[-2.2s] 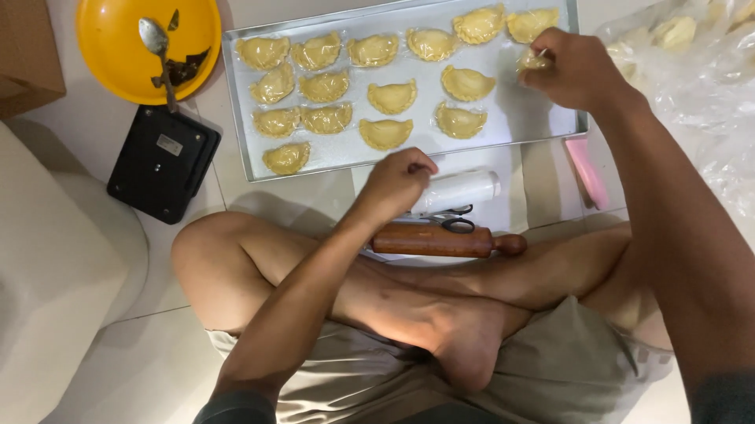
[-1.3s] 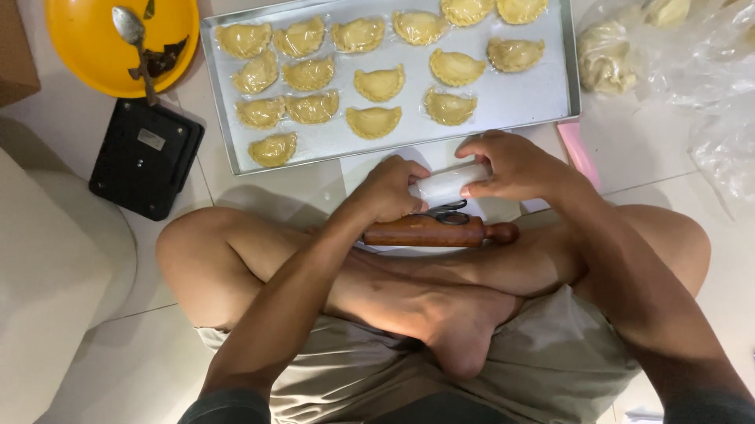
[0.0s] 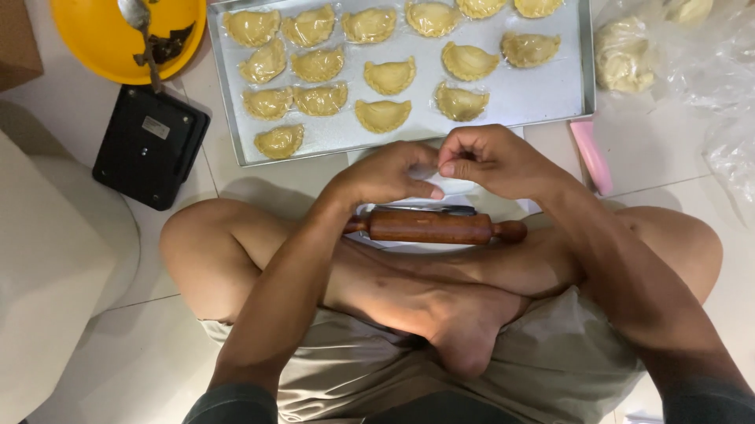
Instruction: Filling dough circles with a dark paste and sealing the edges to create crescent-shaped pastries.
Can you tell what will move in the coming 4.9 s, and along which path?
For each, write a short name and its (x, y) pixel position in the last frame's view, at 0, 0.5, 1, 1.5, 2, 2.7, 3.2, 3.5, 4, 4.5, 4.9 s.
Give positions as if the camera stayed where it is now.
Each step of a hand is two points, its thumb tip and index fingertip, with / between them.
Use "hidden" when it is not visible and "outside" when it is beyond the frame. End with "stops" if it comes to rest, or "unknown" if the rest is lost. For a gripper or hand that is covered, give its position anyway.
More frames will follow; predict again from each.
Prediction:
crescent pastry: (382, 115) (382, 115) (378, 109) (398, 102) (499, 147) (448, 159) (438, 159) (439, 157) (447, 155) stops
roll of clear plastic wrap: (452, 185) (432, 186) stops
left hand: (440, 198)/(440, 174) (448, 162)/(474, 162) (459, 197)/(483, 199) (461, 181)/(480, 186) (423, 112)/(465, 117) (427, 114)/(466, 115) (423, 115)/(459, 146) (429, 118)/(442, 151) (436, 160)/(455, 105) (441, 149)/(458, 107) (437, 166)/(447, 100)
right hand: (442, 171)/(445, 173) (443, 112)/(446, 100) (388, 122)/(389, 95) (401, 120)/(404, 94) (499, 169)/(511, 140) (447, 172)/(456, 142) (455, 171)/(456, 144) (455, 164)/(456, 148) (454, 146)/(466, 131) (450, 163)/(451, 142) (452, 176)/(454, 146)

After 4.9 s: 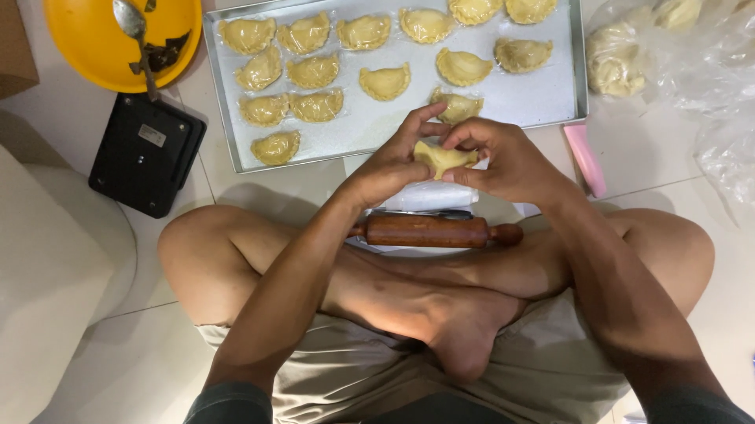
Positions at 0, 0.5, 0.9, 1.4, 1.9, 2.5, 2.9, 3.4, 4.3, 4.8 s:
crescent pastry: (445, 158) (448, 149) (443, 138) (422, 119) (420, 121) (435, 135) (436, 135) (439, 140) (424, 125) (428, 128)
black-handled scissors: (436, 213) (436, 213) (439, 218) (440, 194) (476, 195) (496, 143) (483, 153) (475, 159) (441, 196) (444, 212)
left hand: (431, 171)/(441, 105) (448, 172)/(453, 127) (450, 156)/(451, 121) (433, 137)/(429, 92) (433, 148)/(427, 91) (436, 166)/(448, 112) (437, 169)/(447, 111) (436, 172)/(451, 115) (432, 166)/(437, 96) (397, 122)/(433, 92)
right hand: (447, 181)/(448, 151) (450, 165)/(449, 148) (473, 230)/(469, 216) (476, 185)/(468, 177) (509, 199)/(503, 180) (541, 170)/(536, 134) (527, 157)/(520, 143) (507, 178)/(514, 156) (467, 215)/(476, 183) (464, 230)/(474, 214)

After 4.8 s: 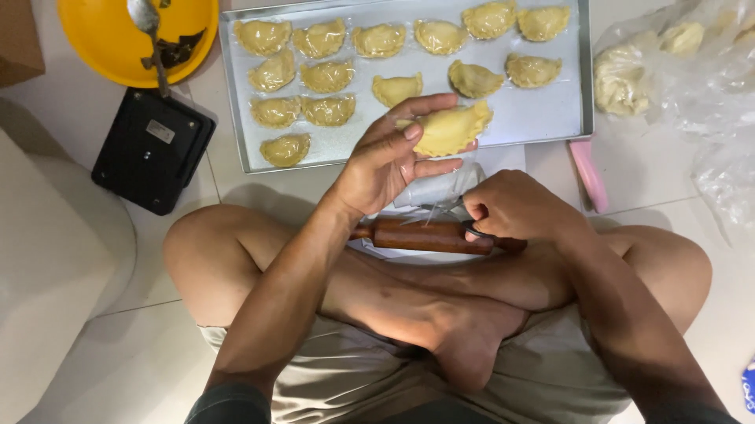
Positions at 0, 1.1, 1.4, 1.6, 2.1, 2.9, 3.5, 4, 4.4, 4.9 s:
crescent pastry: (449, 130) (470, 144) (475, 163) (472, 166) (483, 179) (560, 99) (544, 103) stops
left hand: (418, 122)/(453, 95) (416, 121)/(482, 126) (455, 164)/(482, 145) (468, 189)/(483, 144) (468, 165)/(474, 125) (442, 146)/(464, 135) (399, 209)/(410, 173) (401, 181)/(410, 163) (400, 180)/(412, 163) (426, 211)/(432, 172)
right hand: (472, 233)/(483, 218) (519, 163)/(489, 173) (532, 185)/(502, 130) (469, 196)/(473, 161) (460, 199)/(461, 167) (552, 87)/(555, 89) (503, 154)/(493, 126) (441, 190)/(432, 163) (434, 178)/(437, 177) (440, 173)/(445, 176)

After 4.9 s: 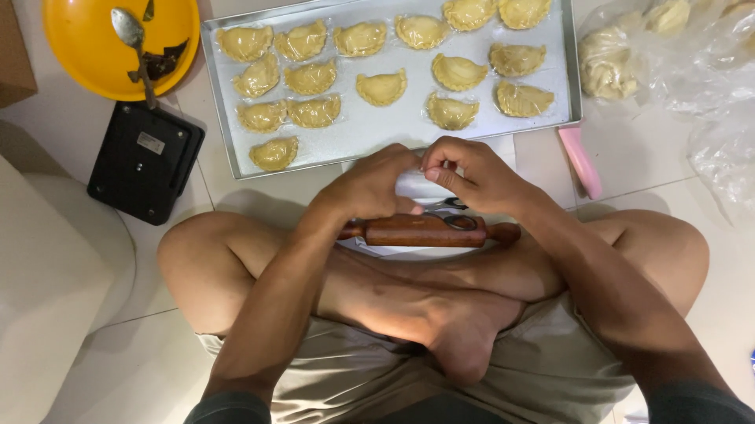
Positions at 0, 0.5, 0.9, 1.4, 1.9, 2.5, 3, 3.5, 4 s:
left hand: (416, 211)/(421, 172) (433, 150)/(451, 158) (429, 148)/(451, 130) (432, 151)/(448, 128) (428, 141)/(442, 125) (431, 140)/(447, 123) (434, 142)/(452, 127) (432, 145)/(450, 131) (431, 142)/(448, 136)
right hand: (428, 173)/(433, 175) (471, 119)/(450, 139) (463, 144)/(452, 168) (453, 153)/(443, 156) (455, 156)/(456, 146) (455, 156)/(444, 154) (441, 169)/(440, 166) (463, 168)/(460, 165) (528, 104)/(533, 101)

